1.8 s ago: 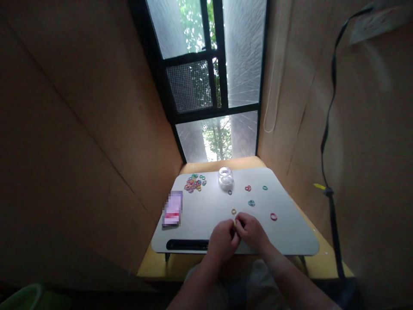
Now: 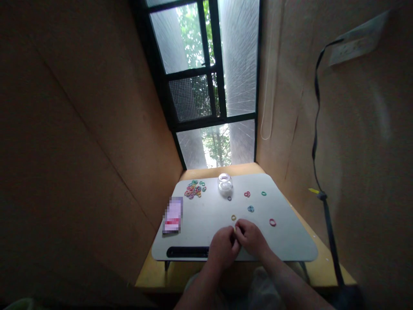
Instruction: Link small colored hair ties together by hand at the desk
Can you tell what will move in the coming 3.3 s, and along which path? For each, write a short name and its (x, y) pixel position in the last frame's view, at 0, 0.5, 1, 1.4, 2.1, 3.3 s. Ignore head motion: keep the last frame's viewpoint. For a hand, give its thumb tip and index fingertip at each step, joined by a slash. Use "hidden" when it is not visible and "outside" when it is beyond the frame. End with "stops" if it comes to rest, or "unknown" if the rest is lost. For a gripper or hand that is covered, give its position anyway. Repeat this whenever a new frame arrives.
left hand: (236, 238)/(235, 239) (235, 236)/(235, 238) (235, 236)/(234, 237) (235, 237)/(235, 238) (232, 234)/(234, 237) (231, 230)/(231, 233)

